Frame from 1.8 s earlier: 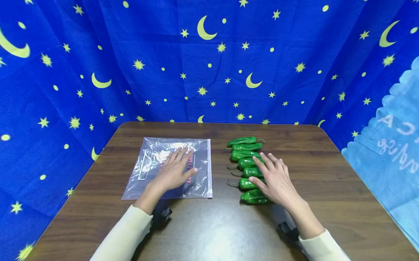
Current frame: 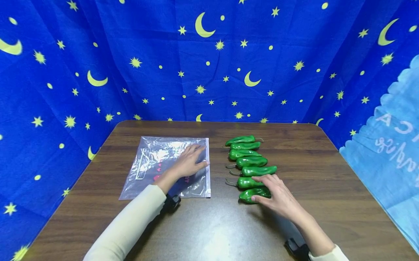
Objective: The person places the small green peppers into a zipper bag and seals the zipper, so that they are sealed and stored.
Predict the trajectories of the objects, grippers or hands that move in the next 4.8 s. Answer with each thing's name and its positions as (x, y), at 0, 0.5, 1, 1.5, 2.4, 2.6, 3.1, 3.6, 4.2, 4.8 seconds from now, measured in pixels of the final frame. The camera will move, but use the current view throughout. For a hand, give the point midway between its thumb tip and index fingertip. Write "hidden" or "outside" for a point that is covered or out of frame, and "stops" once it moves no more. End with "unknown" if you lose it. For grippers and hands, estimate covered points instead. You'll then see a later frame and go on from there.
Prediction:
left hand: (205, 154) (208, 155) (210, 160) (211, 164) (211, 169) stops
right hand: (251, 188) (254, 192) (259, 195) (261, 195) (261, 196) (262, 196) stops

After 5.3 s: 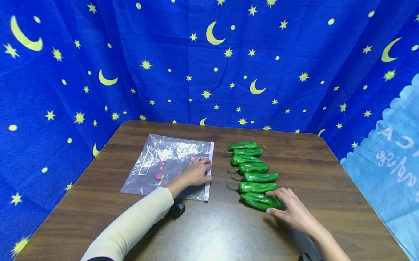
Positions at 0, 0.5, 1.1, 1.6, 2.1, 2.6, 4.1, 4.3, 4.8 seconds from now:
left hand: (210, 170) (211, 170) (210, 170) (211, 173) (209, 172) (205, 162) (201, 160) stops
right hand: (265, 203) (265, 203) (265, 204) (266, 204) (265, 204) (266, 205) (269, 208) (269, 208) (274, 206)

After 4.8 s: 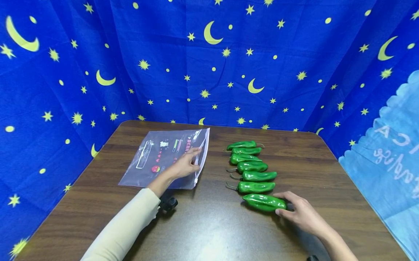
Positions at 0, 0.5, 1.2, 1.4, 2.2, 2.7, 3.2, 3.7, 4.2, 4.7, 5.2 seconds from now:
green pepper: (265, 203) (263, 190) (249, 168) (242, 167) (226, 158) (223, 157) (218, 156) (214, 156) (208, 154) (202, 153) (199, 152)
left hand: (199, 159) (198, 159) (198, 159) (198, 159) (198, 159) (198, 158) (198, 156) (197, 154) (194, 152) stops
right hand: (273, 204) (273, 191) (258, 170) (250, 167) (233, 157) (228, 156) (222, 156) (219, 154) (213, 153) (207, 152) (203, 150)

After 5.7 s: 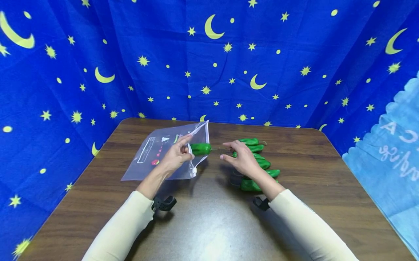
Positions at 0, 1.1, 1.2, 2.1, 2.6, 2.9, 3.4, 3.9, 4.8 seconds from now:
green pepper: (253, 186) (253, 186) (260, 186) (261, 188) (260, 186) (259, 182) (252, 166) (242, 164) (236, 158)
right hand: (220, 151) (261, 183) (262, 183) (268, 189) (267, 186) (266, 182) (258, 167) (248, 164) (243, 159)

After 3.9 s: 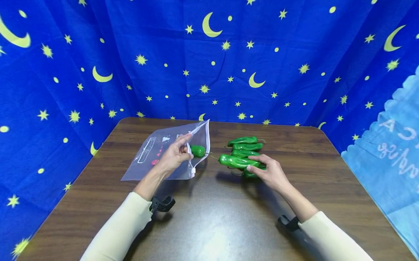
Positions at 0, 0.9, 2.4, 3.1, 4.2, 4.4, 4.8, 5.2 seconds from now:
green pepper: (240, 162) (234, 157) (218, 156) (210, 156) (198, 157) (198, 154) (195, 157) (195, 157)
right hand: (246, 163) (241, 158) (225, 155) (215, 154) (205, 155) (207, 155) (221, 155) (234, 156)

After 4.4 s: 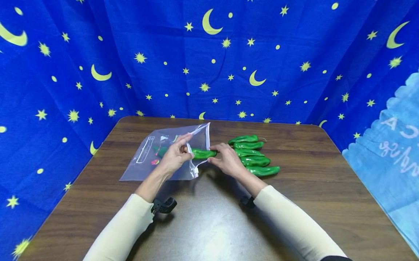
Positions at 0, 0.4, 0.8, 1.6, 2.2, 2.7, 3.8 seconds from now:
right hand: (207, 154) (221, 154) (235, 155) (256, 157) (263, 166) (268, 170) (269, 173)

